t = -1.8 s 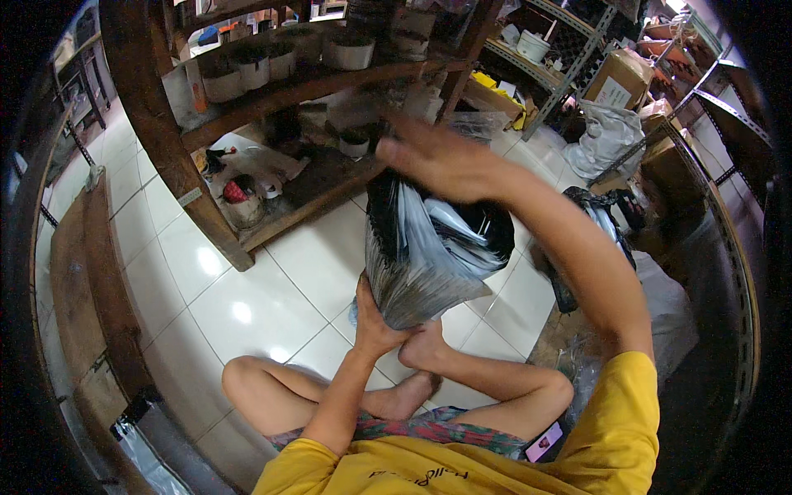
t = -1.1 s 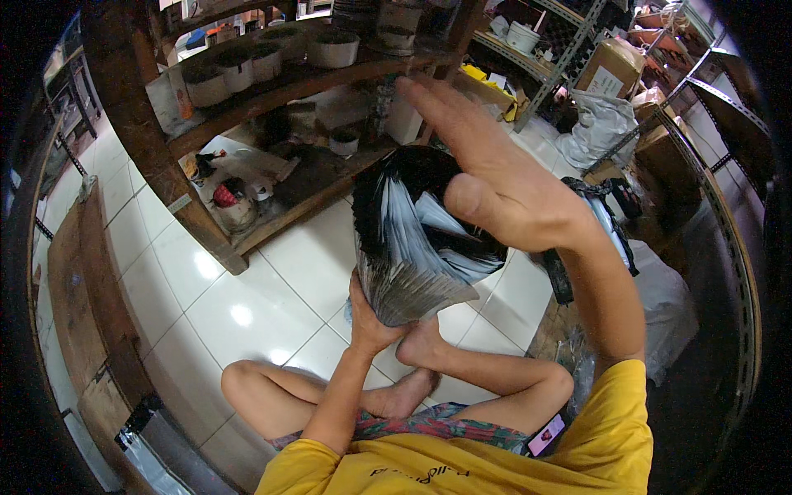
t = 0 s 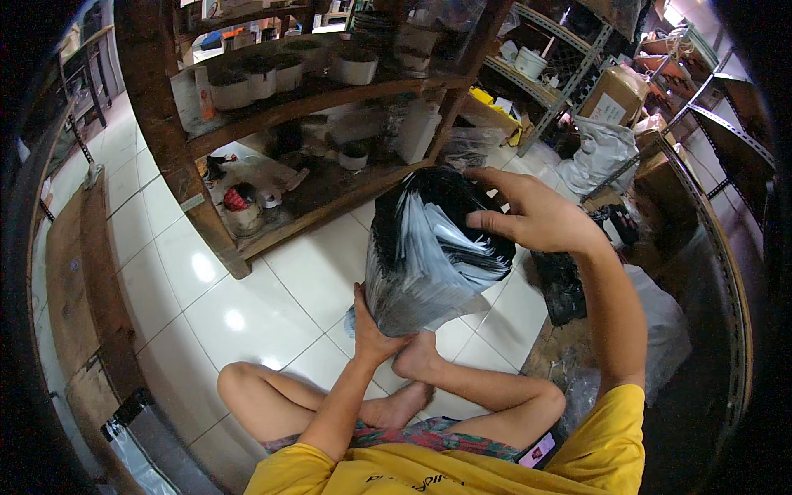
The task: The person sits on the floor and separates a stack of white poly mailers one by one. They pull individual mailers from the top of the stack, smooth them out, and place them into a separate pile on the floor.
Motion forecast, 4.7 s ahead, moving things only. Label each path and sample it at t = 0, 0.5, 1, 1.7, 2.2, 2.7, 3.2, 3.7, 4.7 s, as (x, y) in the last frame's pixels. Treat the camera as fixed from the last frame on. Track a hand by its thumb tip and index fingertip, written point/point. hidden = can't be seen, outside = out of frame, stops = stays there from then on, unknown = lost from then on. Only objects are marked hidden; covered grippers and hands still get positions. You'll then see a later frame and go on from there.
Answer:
right hand: (473, 216)/(467, 180) (454, 192)/(453, 170) (468, 214)/(463, 191) (450, 206)/(416, 175) (446, 227)/(448, 191) (430, 207)/(409, 158) (438, 222)/(443, 176) (451, 192)/(445, 172) (406, 150)/(409, 112)

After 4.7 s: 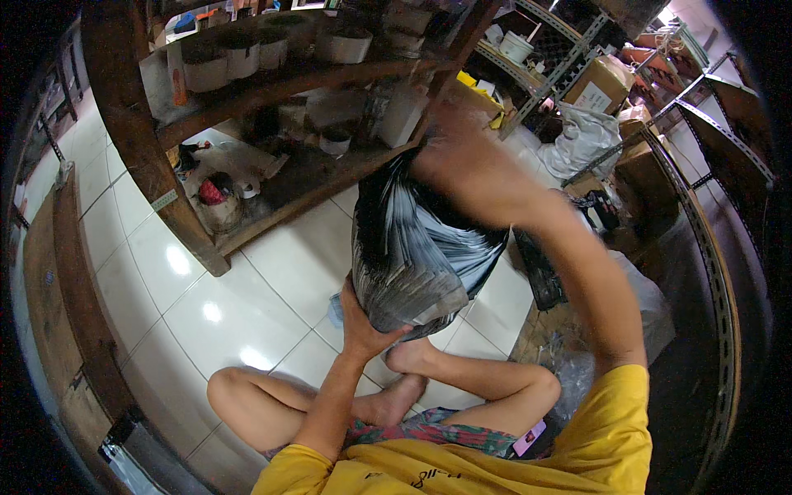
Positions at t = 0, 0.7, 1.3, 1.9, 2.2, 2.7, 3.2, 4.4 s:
stack of white poly mailers: (421, 245) (411, 231) (399, 228) (398, 224) (393, 221) (407, 223) (414, 201) (368, 312)
left hand: (412, 328)/(350, 275) (404, 329)/(350, 265) (399, 339)/(370, 274) (376, 315)/(368, 282) (371, 300)/(370, 282) (351, 295)/(352, 276) (360, 252)/(357, 238) (336, 338)/(323, 337)
right hand: (420, 139)/(416, 94) (408, 349)/(448, 274) (381, 331)/(423, 277) (391, 322)/(431, 280) (374, 317)/(435, 283) (393, 302)/(448, 282) (442, 260)/(457, 252) (422, 282)/(424, 261)

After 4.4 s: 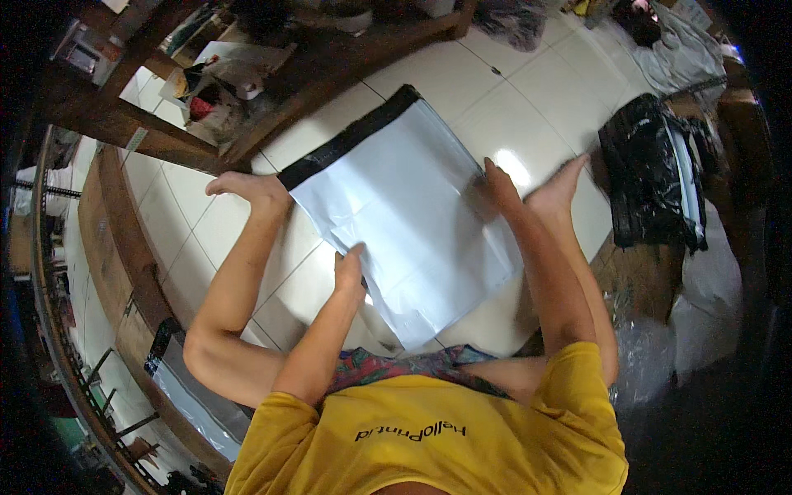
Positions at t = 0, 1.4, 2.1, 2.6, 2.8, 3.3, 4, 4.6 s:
stack of white poly mailers: (406, 213) (407, 212) (403, 221) (411, 220) (410, 219) (418, 225) stops
left hand: (362, 243)/(354, 240) (363, 242)/(351, 246) (382, 276)/(371, 279) (370, 267)/(366, 270) (324, 273)/(314, 271) (326, 184)/(307, 178) (324, 183)/(310, 167) (326, 183)/(309, 168)
right hand: (478, 182)/(482, 156) (476, 184)/(482, 166) (465, 164)/(463, 156) (453, 168)/(454, 160) (505, 153)/(511, 147) (505, 262)/(505, 262) (504, 257)/(513, 256) (495, 260)/(512, 253)

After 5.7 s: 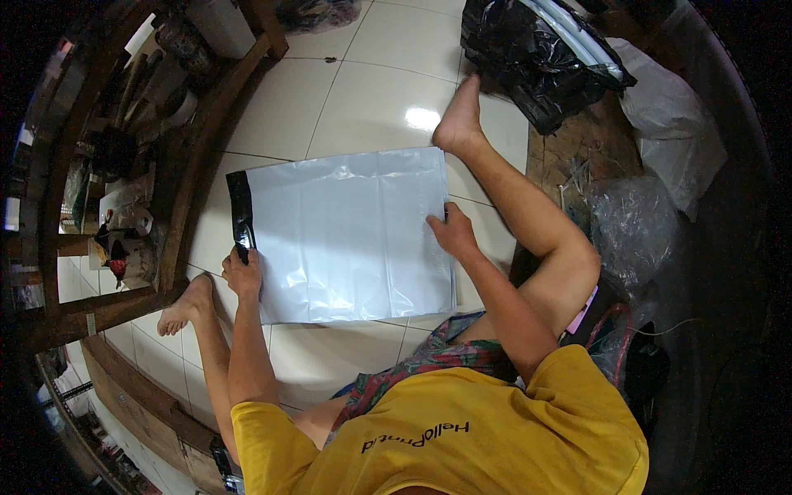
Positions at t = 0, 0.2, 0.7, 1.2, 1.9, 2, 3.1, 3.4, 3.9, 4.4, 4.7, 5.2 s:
left hand: (253, 251)/(235, 246) (253, 251)/(234, 246) (253, 251)/(234, 247) (254, 252)/(235, 246) (254, 253)/(235, 247) (254, 254)/(235, 248) (254, 250)/(234, 245) (252, 250)/(234, 247) (247, 250)/(224, 247) (410, 315)/(422, 319) (395, 303)/(414, 300) (332, 303)/(342, 296)
right hand: (428, 220)/(444, 210) (433, 216)/(441, 216) (436, 215)/(442, 216) (438, 216)/(445, 213) (432, 221)/(448, 212) (432, 221)/(448, 212) (437, 221)/(448, 215) (436, 220)/(445, 218) (438, 229)/(445, 228) (439, 220)/(442, 218) (432, 215)/(431, 216) (437, 225)/(440, 222)

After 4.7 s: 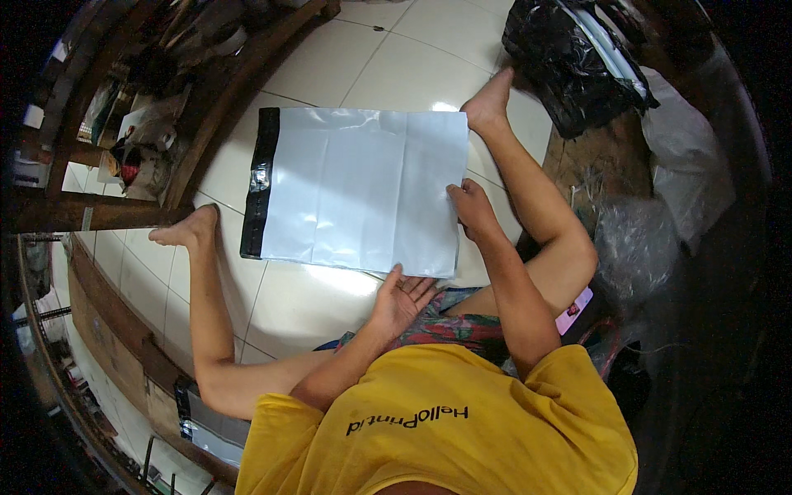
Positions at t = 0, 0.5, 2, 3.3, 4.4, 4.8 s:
left hand: (397, 263)/(416, 266) (334, 252)/(346, 248) (254, 237)/(259, 234) (244, 240)/(232, 245) (380, 256)/(387, 234) (380, 255)/(387, 236)
right hand: (450, 185)/(448, 188) (452, 200)/(455, 199) (450, 195)/(458, 191) (440, 221)/(450, 210) (442, 221)/(458, 208) (411, 261)/(410, 230)

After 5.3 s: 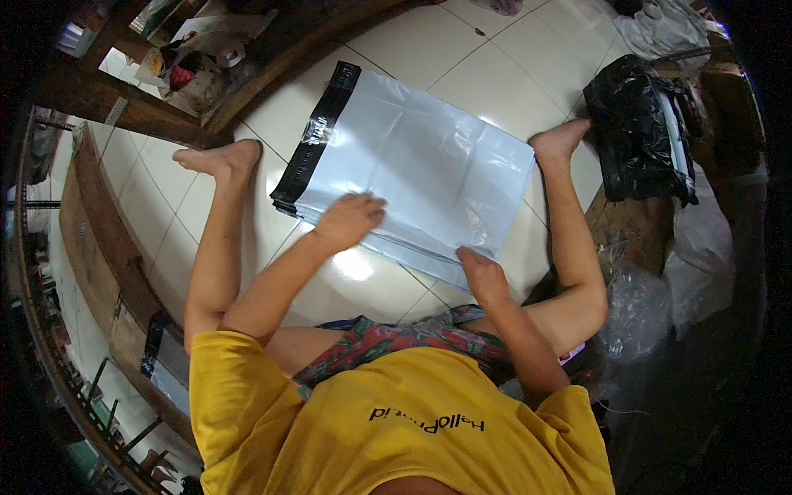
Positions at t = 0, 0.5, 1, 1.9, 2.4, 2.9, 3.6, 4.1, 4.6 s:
rolled bundle of white poly mailers: hidden (408, 199) (405, 203) (412, 172) (424, 135) (420, 102) (344, 123) (199, 156) (277, 201)
left hand: (368, 225)/(378, 213) (308, 190)/(308, 177) (312, 171)/(304, 152) (374, 175)/(380, 151) (411, 143)/(423, 119) (427, 113)/(415, 105) (397, 145)/(324, 117) (268, 264)/(164, 243) (302, 270)/(242, 232)
right hand: (469, 267)/(460, 252) (486, 251)/(490, 246) (478, 249)/(471, 221) (500, 200)/(512, 180) (496, 171)/(497, 147) (480, 134)/(482, 110) (405, 246)/(409, 174) (280, 284)/(248, 225) (292, 299)/(256, 253)

